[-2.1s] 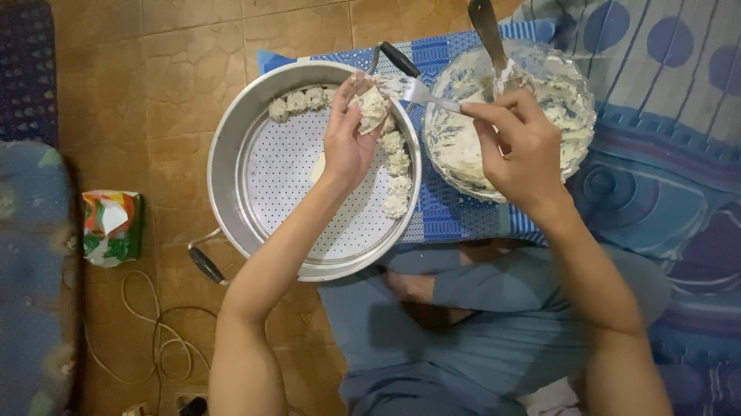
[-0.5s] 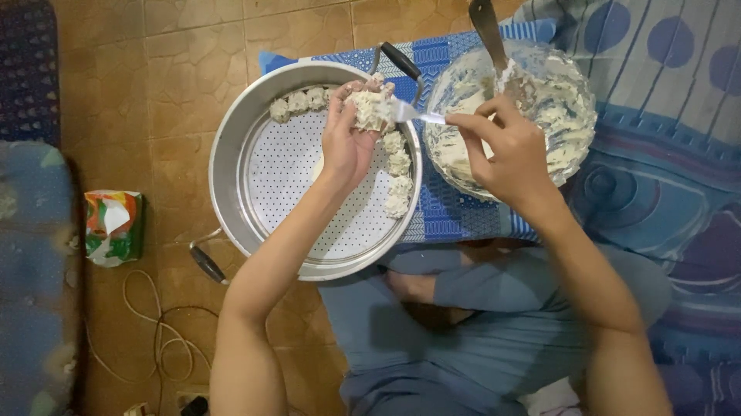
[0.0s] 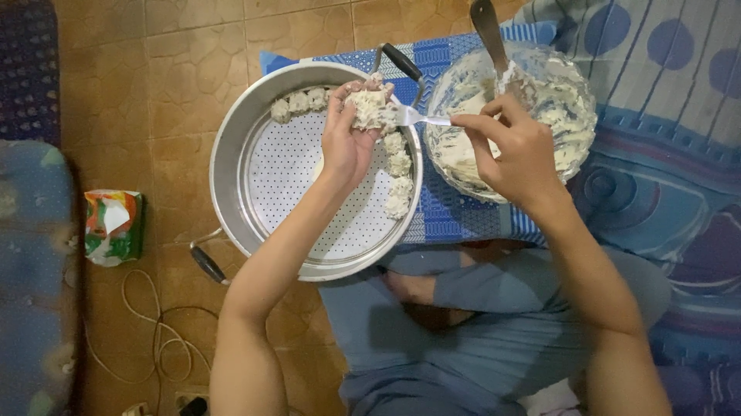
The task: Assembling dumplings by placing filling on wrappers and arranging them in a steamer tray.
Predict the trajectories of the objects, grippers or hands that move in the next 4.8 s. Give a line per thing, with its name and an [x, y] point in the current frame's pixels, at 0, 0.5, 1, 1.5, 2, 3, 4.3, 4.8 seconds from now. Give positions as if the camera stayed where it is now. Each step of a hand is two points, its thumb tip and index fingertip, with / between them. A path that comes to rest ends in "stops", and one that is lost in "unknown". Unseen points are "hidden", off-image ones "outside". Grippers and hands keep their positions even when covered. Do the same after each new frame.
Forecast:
metal fork: [433, 120] [506, 104] [523, 131] [500, 137] [490, 139] [491, 126] [505, 126] [501, 130]
left hand: [349, 99]/[354, 82] [350, 100]/[360, 82] [370, 113]/[369, 93] [374, 109]/[371, 89] stops
right hand: [471, 119]/[454, 122] [544, 114]/[533, 95] [538, 125]/[548, 119] [515, 133]/[523, 137] [506, 136]/[511, 137] [500, 116]/[509, 128] [499, 122]/[506, 124] [515, 128]/[522, 135]

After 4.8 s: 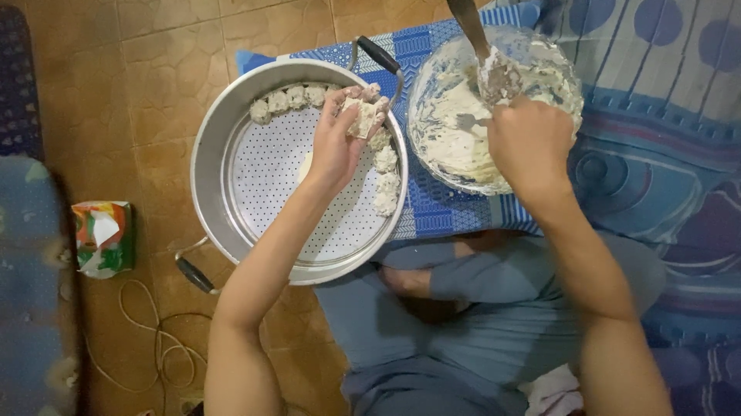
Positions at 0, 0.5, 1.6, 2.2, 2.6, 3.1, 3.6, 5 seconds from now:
metal fork: [485, 121] [497, 113] [426, 111] [425, 115] [425, 112] [427, 106] [434, 95] [432, 103]
left hand: [354, 106]/[356, 88] [337, 99]/[355, 88] [346, 97]/[366, 84] [371, 109]/[375, 93] [371, 114]/[372, 93] [360, 107]/[361, 87] [355, 112]/[360, 84] [340, 100]/[349, 82]
right hand: [499, 118]/[507, 125] [510, 111]/[520, 103] [449, 111]/[445, 108] [447, 112]/[435, 109] [452, 106]/[436, 104] [461, 96]/[445, 97] [467, 101]/[457, 93] [465, 106]/[454, 97]

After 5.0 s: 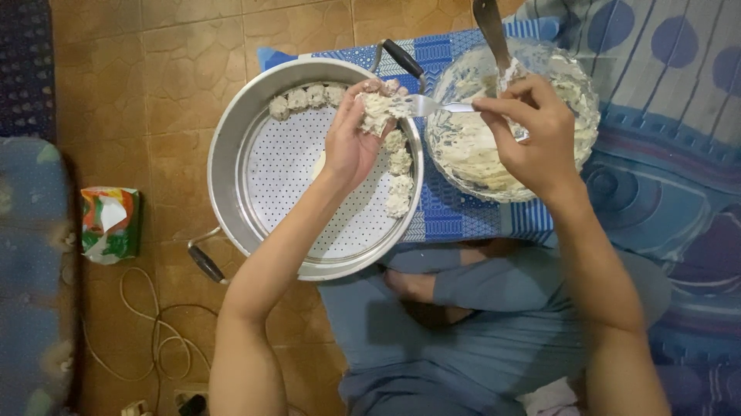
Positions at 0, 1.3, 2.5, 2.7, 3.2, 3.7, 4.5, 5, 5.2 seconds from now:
metal fork: [454, 107] [435, 119] [531, 123] [526, 128] [499, 132] [518, 117] [524, 112] [440, 122] [440, 122]
dumpling wrapper with filling: [376, 112] [381, 117] [374, 121] [373, 123] [374, 123] [376, 123] [378, 121] [391, 126] [389, 125]
left hand: [360, 100]/[370, 83] [362, 99]/[380, 90] [359, 101]/[373, 86] [359, 102]/[374, 89] [358, 101]/[375, 96] [359, 101]/[375, 98] [358, 101]/[380, 93] [383, 108]/[396, 94] [393, 122]/[394, 98]
right hand: [486, 112]/[476, 103] [463, 118]/[449, 116] [548, 119]/[555, 112] [541, 123]/[545, 123] [513, 126]/[514, 132] [534, 113]/[536, 119] [531, 116]/[529, 102] [471, 120]/[456, 116] [472, 118]/[455, 116]

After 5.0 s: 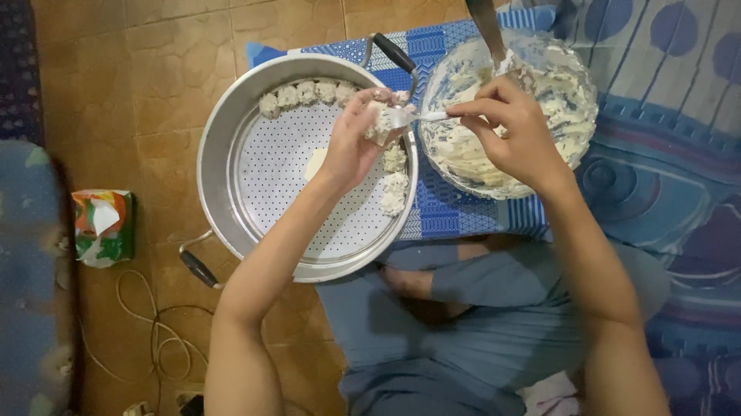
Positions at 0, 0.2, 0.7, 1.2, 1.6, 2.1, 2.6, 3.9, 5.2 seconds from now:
metal fork: [433, 116] [433, 116] [435, 112] [444, 104] [431, 108] [420, 118] [422, 112] [425, 114] [416, 118]
dumpling wrapper with filling: [383, 121] [381, 120] [382, 118] [374, 110] [372, 107] [369, 108] [363, 104] [366, 104] [360, 105]
left hand: [375, 103]/[387, 87] [385, 117]/[386, 92] [378, 119]/[384, 92] [362, 103]/[371, 81] [358, 101]/[367, 78] [353, 100]/[359, 76] [348, 96]/[353, 72] [358, 106]/[356, 73] [340, 98]/[353, 72]
right hand: [465, 114]/[450, 110] [466, 112]/[448, 110] [470, 115]/[454, 106] [483, 108]/[470, 99] [467, 117]/[455, 108] [461, 129]/[443, 117] [460, 125]/[442, 111] [465, 121]/[446, 111] [461, 136]/[431, 116]

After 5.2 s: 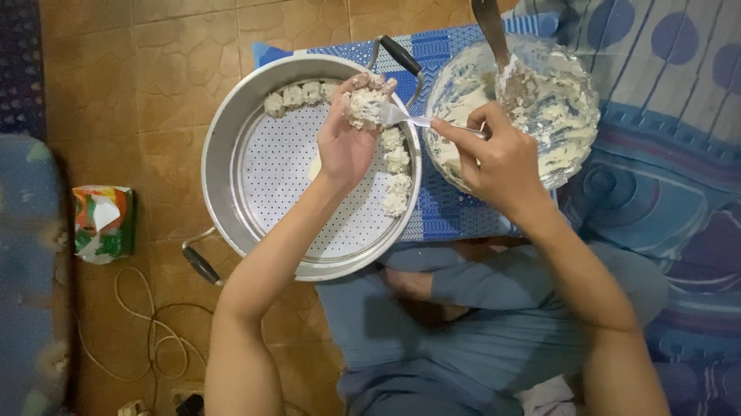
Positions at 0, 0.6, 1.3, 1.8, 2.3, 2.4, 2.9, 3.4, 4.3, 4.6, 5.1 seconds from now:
metal fork: [421, 121] [434, 106] [433, 111] [424, 118] [438, 109] [438, 109] [420, 120] [427, 121] [451, 101] [447, 106] [458, 105]
left hand: [347, 100]/[361, 75] [349, 97]/[357, 75] [348, 97]/[354, 77] [340, 94]/[352, 75] [331, 94]/[355, 85] [334, 94]/[349, 77] [340, 96]/[356, 78] stops
right hand: [466, 140]/[436, 120] [472, 121]/[453, 107] [470, 125]/[453, 110] [462, 133]/[444, 118] [481, 122]/[460, 110] [486, 124]/[460, 110] [463, 133]/[441, 117] [467, 130]/[449, 118] [492, 116]/[478, 101] [488, 118]/[475, 103] [491, 112]/[486, 100]

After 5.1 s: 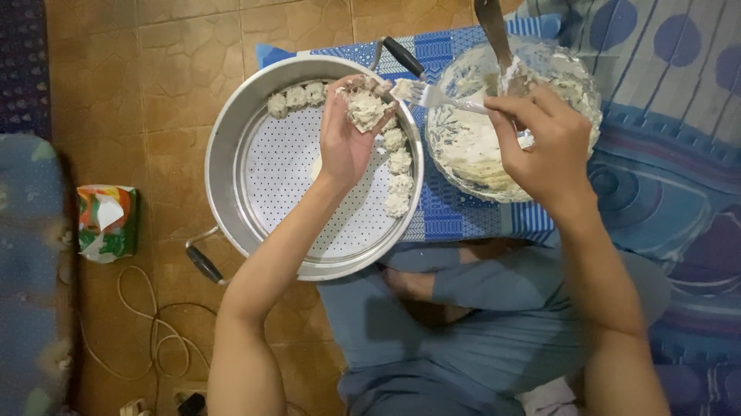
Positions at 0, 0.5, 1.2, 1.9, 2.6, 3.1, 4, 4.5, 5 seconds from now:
metal fork: [461, 104] [467, 109] [459, 123] [452, 110] [431, 129] [434, 137] [432, 112] [442, 113] [426, 121]
left hand: [344, 97]/[356, 78] [349, 101]/[362, 82] [349, 99]/[366, 81] [348, 97]/[359, 77] [396, 116]/[376, 84] [384, 113]/[371, 83] [372, 118]/[358, 73] [364, 110]/[352, 71] [365, 111]/[357, 73]
right hand: [494, 112]/[489, 100] [499, 114]/[495, 105] [490, 123]/[482, 128] [491, 118]/[483, 106] [463, 136]/[453, 129] [466, 148]/[454, 137] [477, 127]/[464, 117] [485, 128]/[471, 117] [472, 139]/[453, 122]

